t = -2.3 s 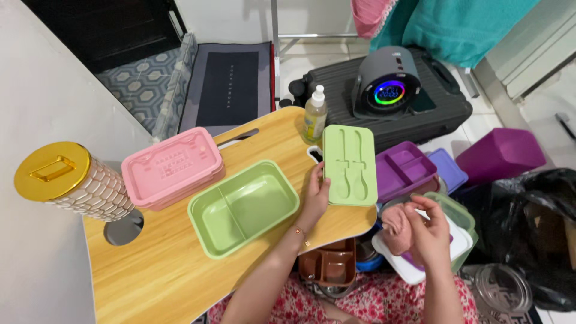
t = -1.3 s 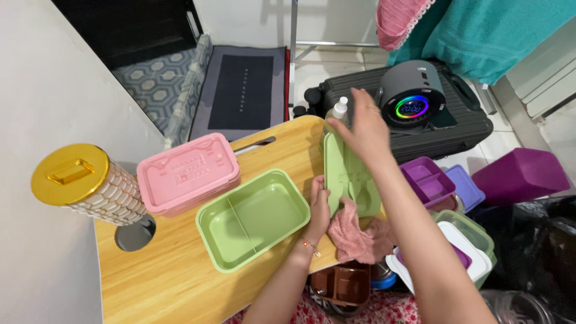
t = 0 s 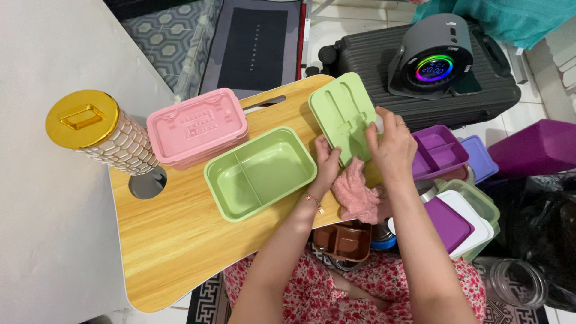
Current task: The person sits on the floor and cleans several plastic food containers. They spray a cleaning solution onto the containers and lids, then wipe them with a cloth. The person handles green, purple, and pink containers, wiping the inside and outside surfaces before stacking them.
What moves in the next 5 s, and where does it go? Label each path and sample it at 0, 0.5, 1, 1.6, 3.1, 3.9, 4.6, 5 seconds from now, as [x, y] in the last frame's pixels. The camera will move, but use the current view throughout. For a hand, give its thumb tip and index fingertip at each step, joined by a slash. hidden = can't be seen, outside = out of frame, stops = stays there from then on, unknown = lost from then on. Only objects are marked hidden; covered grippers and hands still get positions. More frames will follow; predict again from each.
green cutlery tray lid: [347, 118] [350, 116] [351, 118] [350, 113] [353, 116] [370, 128] [370, 135] [363, 160]
pink cloth: [356, 195] [356, 195] [356, 195] [356, 195] [356, 195] [356, 195] [357, 200] [383, 86]
clear spray bottle with white nozzle: [381, 131] [399, 132] [394, 129] [388, 145] [403, 162] [306, 100] [298, 104] [298, 104]
left hand: [339, 146]/[330, 133] [337, 145]/[329, 131] [339, 146]/[333, 132] [339, 145]/[332, 130] [340, 145]/[333, 132] [350, 151]/[347, 138] [342, 149]/[343, 139] [340, 148]/[343, 142]
right hand: [373, 123]/[379, 111] [392, 125]/[404, 111] [386, 123]/[398, 109] [381, 142]/[386, 128] [397, 161]/[403, 147] [303, 83]/[310, 62] [353, 215]/[355, 198] [356, 117]/[364, 90]

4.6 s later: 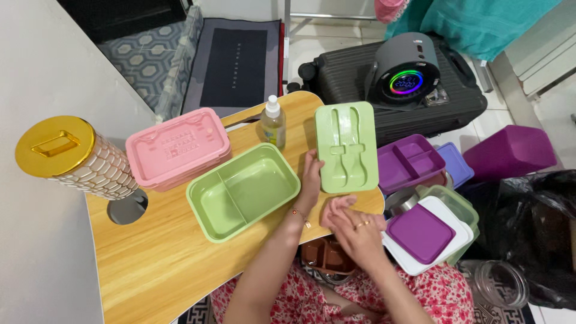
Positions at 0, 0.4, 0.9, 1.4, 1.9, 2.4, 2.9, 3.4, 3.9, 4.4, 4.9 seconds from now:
green cutlery tray lid: [347, 148] [342, 171] [345, 149] [344, 150] [350, 154] [344, 144] [351, 149] [355, 156] [347, 156] [354, 151] [355, 157]
pink cloth: [335, 212] [349, 104] [341, 179] [341, 172] [377, 197] [342, 161] [357, 209] [361, 219] [356, 189] [347, 212] [358, 215]
right hand: [334, 227]/[335, 210] [329, 132]/[333, 106] [334, 202]/[331, 184] [327, 203]/[333, 173] [361, 171]/[353, 175] [335, 174]/[339, 155] [341, 174]/[339, 163] [361, 188]/[357, 177] [349, 186]/[356, 168] [336, 179]/[340, 160] [356, 187]/[345, 187]

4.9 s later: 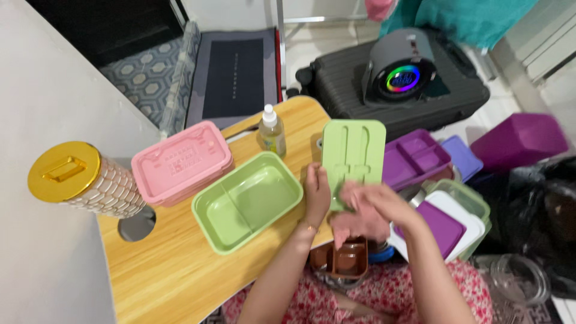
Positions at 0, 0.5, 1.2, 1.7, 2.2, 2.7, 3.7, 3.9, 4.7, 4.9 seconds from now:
green cutlery tray lid: [353, 160] [343, 156] [346, 153] [338, 158] [336, 160] [344, 154] [339, 160] [348, 163] [361, 167] [355, 169]
pink cloth: [358, 221] [354, 225] [365, 225] [353, 180] [358, 226] [348, 202] [354, 160] [346, 204] [336, 181] [341, 217]
left hand: [322, 168]/[323, 165] [318, 167]/[319, 166] [317, 167]/[319, 166] [313, 166]/[315, 167] [310, 167]/[312, 166] [314, 167]/[316, 165] [316, 166]/[318, 168] [318, 167]/[319, 165] [324, 168]/[328, 171] [325, 168]/[326, 170]
right hand: [356, 191]/[345, 191] [353, 185]/[353, 166] [345, 192]/[338, 171] [352, 194]/[352, 173] [349, 204]/[347, 193] [345, 196]/[338, 183] [349, 186]/[351, 162] [355, 230]/[346, 212] [339, 220]/[334, 197] [354, 242]/[344, 226]

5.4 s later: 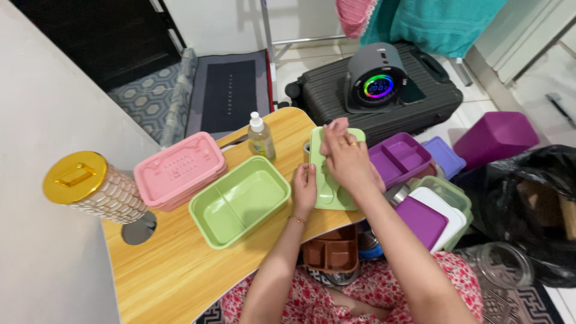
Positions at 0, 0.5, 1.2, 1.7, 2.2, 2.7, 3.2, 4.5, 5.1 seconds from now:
green cutlery tray lid: [329, 173] [341, 158] [348, 166] [348, 176] [350, 177] [347, 170] [340, 167] [324, 215] [327, 223]
pink cloth: [337, 131] [339, 169] [356, 168] [362, 157] [375, 154] [352, 183] [368, 196] [331, 174] [327, 182]
left hand: [313, 166]/[315, 168] [316, 166]/[318, 169] [302, 164]/[319, 160] [322, 172]/[324, 158] [322, 170]/[324, 160] [314, 166]/[316, 159] [310, 165]/[311, 158] [336, 264]/[326, 236] [311, 252]/[298, 240]
right hand: [331, 160]/[328, 129] [340, 192]/[332, 180] [358, 195]/[346, 178] [354, 166]/[348, 151] [376, 164]/[369, 154] [344, 196]/[338, 185] [336, 197]/[339, 192] [321, 184]/[322, 167] [323, 197]/[321, 191]

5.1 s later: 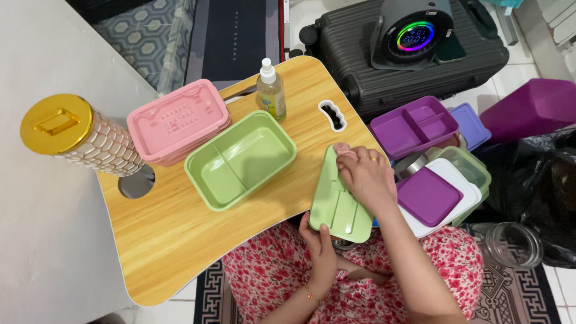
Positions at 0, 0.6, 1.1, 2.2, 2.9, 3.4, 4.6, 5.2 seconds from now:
green cutlery tray lid: [342, 196] [338, 177] [355, 180] [237, 168] [247, 168] [252, 168] [284, 173] [275, 166]
pink cloth: [347, 153] [371, 196] [341, 224] [313, 209] [320, 205] [320, 207] [295, 159] [328, 175]
green divided lunch box: [240, 160] [240, 160] [240, 160] [240, 160] [240, 160] [240, 160] [286, 177] [276, 170]
left hand: [322, 225]/[308, 211] [315, 216]/[302, 198] [324, 219]/[311, 198] [189, 166]/[175, 157] [233, 180]/[224, 170] [235, 179]/[227, 166] [280, 194]/[272, 174] [278, 186]/[265, 163]
right hand: [341, 169]/[340, 162] [381, 187]/[372, 183] [341, 234]/[329, 221] [296, 186]/[295, 165] [314, 185]/[307, 174] [313, 188]/[308, 178] [296, 177]/[285, 157] [337, 141]/[331, 133]

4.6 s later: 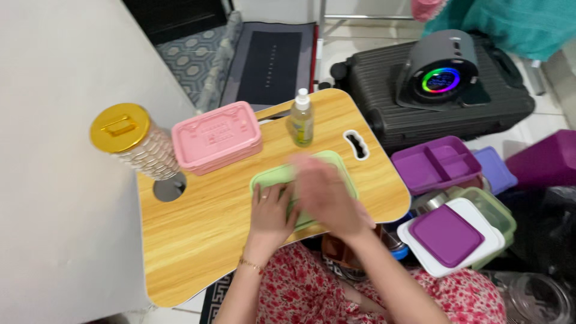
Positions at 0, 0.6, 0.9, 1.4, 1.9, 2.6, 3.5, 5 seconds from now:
green cutlery tray lid: [301, 189] [294, 181] [301, 177] [302, 178] [302, 178] [306, 181] [237, 191] [237, 191]
pink cloth: [315, 176] [344, 194] [381, 231] [462, 255] [487, 275] [472, 295] [403, 247] [385, 239]
clear spray bottle with white nozzle: [301, 120] [301, 120] [301, 120] [301, 120] [301, 120] [301, 120] [301, 120] [394, 174]
green divided lunch box: [303, 193] [294, 185] [301, 182] [301, 182] [301, 182] [306, 185] [238, 194] [238, 194]
clear lid with green rim: [492, 211] [492, 211] [492, 211] [493, 205] [545, 215] [476, 210] [340, 188] [339, 179]
left hand: [298, 207]/[292, 188] [297, 199]/[286, 177] [302, 194]/[291, 171] [420, 291]/[428, 256] [418, 283]/[430, 261] [325, 211]/[321, 184] [344, 240]/[334, 213] [384, 270]/[393, 255]
right hand: [314, 192]/[306, 173] [356, 162]/[349, 154] [426, 214]/[419, 200] [494, 245]/[492, 244] [547, 264]/[540, 260] [515, 259]/[498, 254] [409, 208]/[406, 202] [367, 168]/[359, 142]

